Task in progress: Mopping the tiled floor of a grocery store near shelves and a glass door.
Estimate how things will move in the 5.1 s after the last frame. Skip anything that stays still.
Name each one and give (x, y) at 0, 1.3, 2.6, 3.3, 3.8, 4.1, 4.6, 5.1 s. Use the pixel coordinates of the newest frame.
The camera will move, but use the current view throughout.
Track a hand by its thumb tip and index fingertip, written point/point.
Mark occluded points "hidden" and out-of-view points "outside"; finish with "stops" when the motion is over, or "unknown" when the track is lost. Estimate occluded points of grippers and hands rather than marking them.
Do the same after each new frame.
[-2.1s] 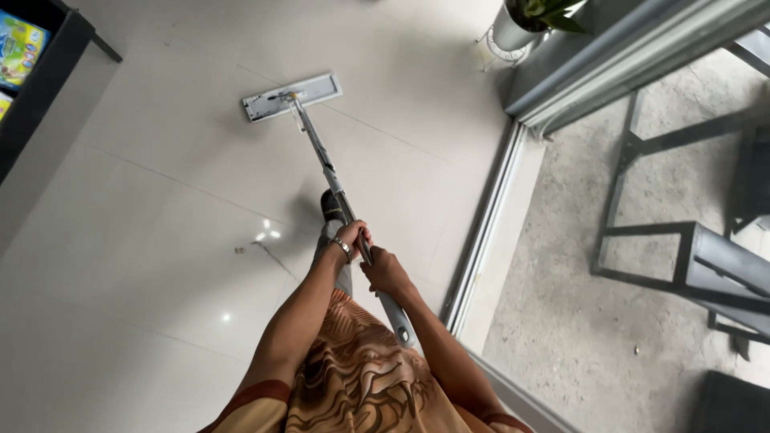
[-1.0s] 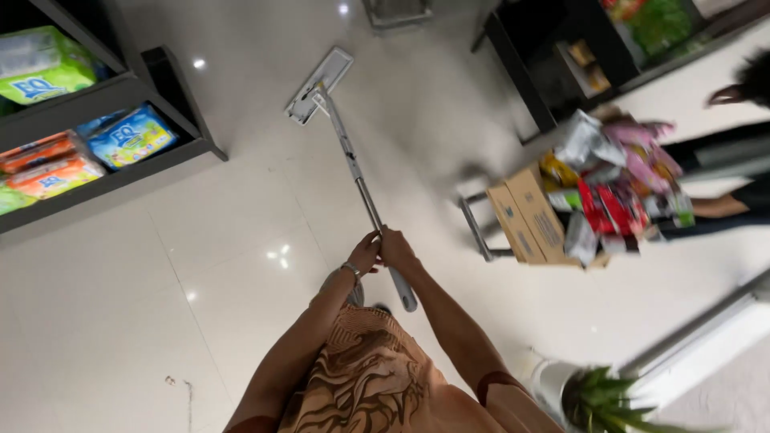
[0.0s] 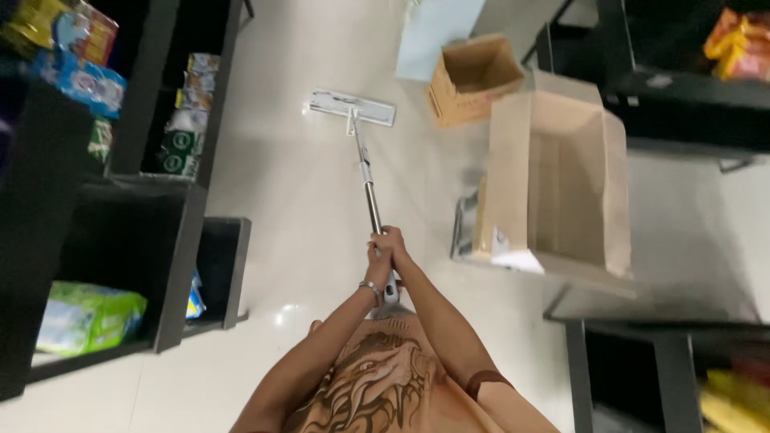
flat mop with metal handle: (367, 172) outside outside outside outside outside outside outside
left hand: (388, 245)/(373, 244) outside outside outside outside outside outside outside
right hand: (370, 234)/(371, 233) outside outside outside outside outside outside outside

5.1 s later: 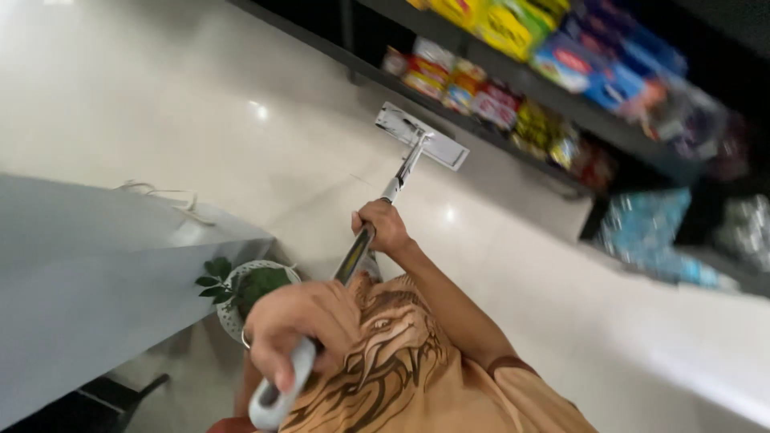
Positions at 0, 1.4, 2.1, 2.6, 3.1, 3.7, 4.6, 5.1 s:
flat mop with metal handle: (391, 192) outside outside outside outside outside outside outside
left hand: (271, 380)/(313, 361) outside outside outside outside outside outside outside
right hand: (353, 210)/(366, 222) (4, 19)/(10, 15) outside outside outside outside outside outside

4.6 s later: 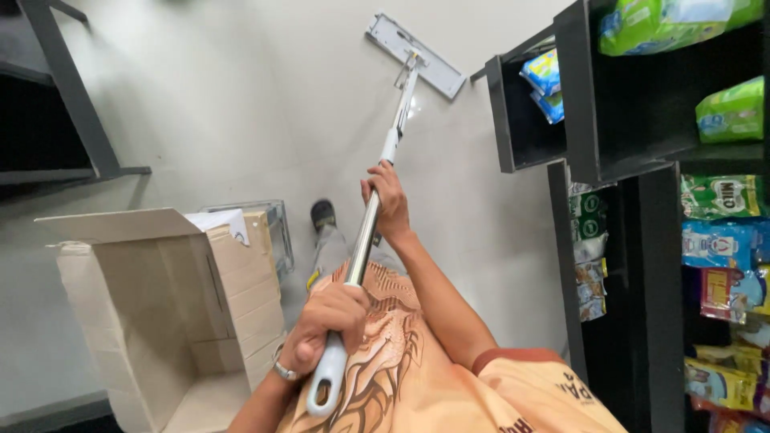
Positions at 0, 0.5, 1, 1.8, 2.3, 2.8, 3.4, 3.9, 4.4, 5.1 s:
flat mop with metal handle: (390, 147) (350, 142) (354, 270) (354, 203) (357, 217) (357, 195) (371, 177) (359, 214) (389, 90) outside
left hand: (301, 350)/(338, 347) (217, 328)/(279, 322) outside (315, 418)/(326, 391) outside/(318, 414) (308, 425)/(313, 397) (325, 381)/(332, 357) outside/(312, 409) (338, 261)/(346, 253) outside
right hand: (365, 185)/(370, 187) (335, 162)/(341, 168) (345, 278)/(348, 283) (349, 211)/(355, 217) (344, 238)/(349, 241) (346, 212)/(350, 219) (357, 201)/(364, 205) (343, 228)/(348, 233) (371, 124)/(376, 128) outside

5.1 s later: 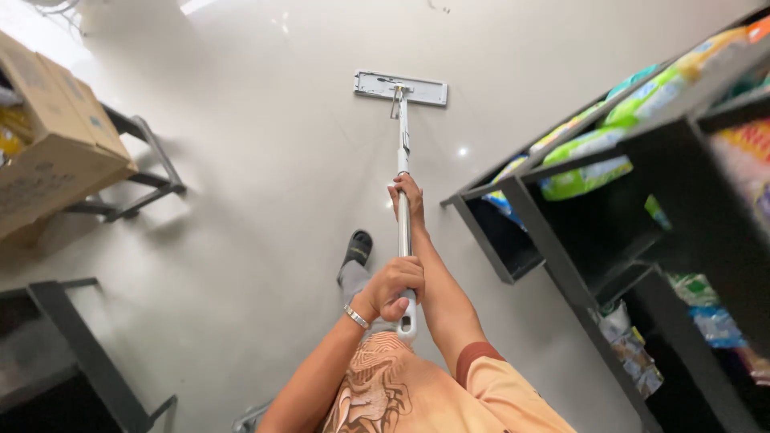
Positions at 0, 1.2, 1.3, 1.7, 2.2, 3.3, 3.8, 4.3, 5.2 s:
flat mop with metal handle: (403, 161) outside outside outside outside outside outside outside outside
left hand: (409, 302)/(410, 299) outside outside outside outside outside outside outside outside
right hand: (387, 189)/(394, 190) outside outside outside outside outside outside outside outside

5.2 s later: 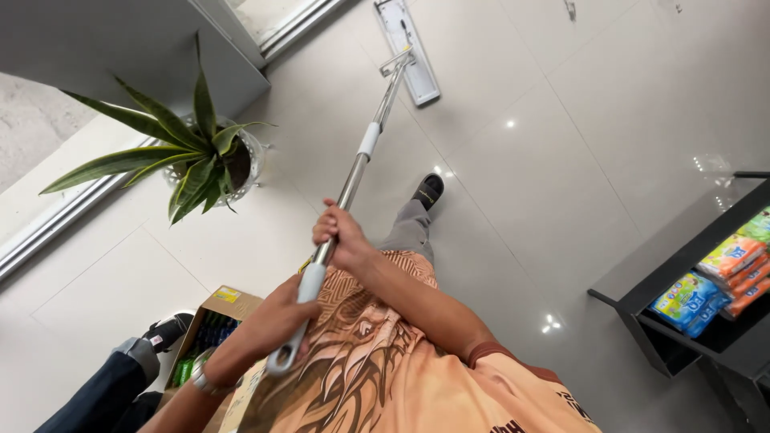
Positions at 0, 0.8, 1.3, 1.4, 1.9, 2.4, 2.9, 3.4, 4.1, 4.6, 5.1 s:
flat mop with metal handle: (368, 140) (337, 133) (409, 53) (418, 38) (432, 19) outside outside outside outside outside outside
left hand: (318, 311)/(316, 292) (254, 286)/(260, 267) (353, 180)/(352, 175) (362, 169)/(357, 163) (341, 129)/(337, 127) (375, 59)/(371, 61) outside outside outside outside outside
right hand: (326, 211)/(324, 204) (282, 195)/(286, 201) (368, 115)/(371, 122) (374, 98)/(378, 105) (373, 66)/(364, 68) (402, 25)/(400, 28) outside outside outside outside outside

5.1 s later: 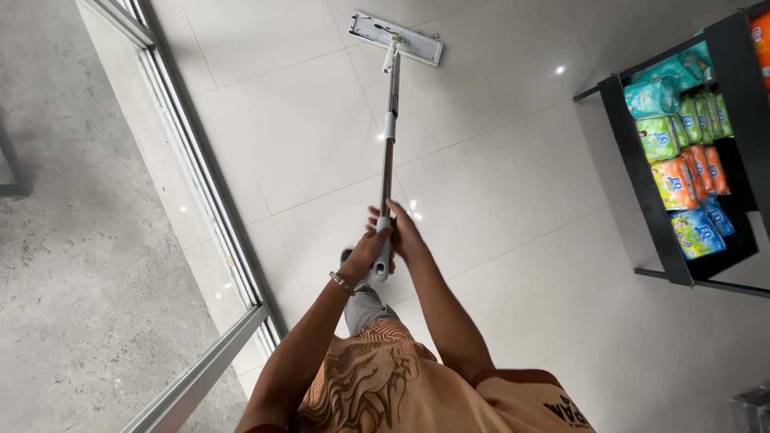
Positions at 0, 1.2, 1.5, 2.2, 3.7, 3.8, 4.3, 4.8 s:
flat mop with metal handle: (390, 126) (365, 388) outside (369, 432) outside (302, 422) (262, 320) (214, 190)
left hand: (387, 227)/(393, 240) (393, 424)/(391, 424) outside outside outside outside/(343, 429) (311, 368)/(307, 342) (269, 245)/(264, 223)
right hand: (389, 199)/(371, 212) outside outside outside outside outside outside (250, 317)/(261, 316)

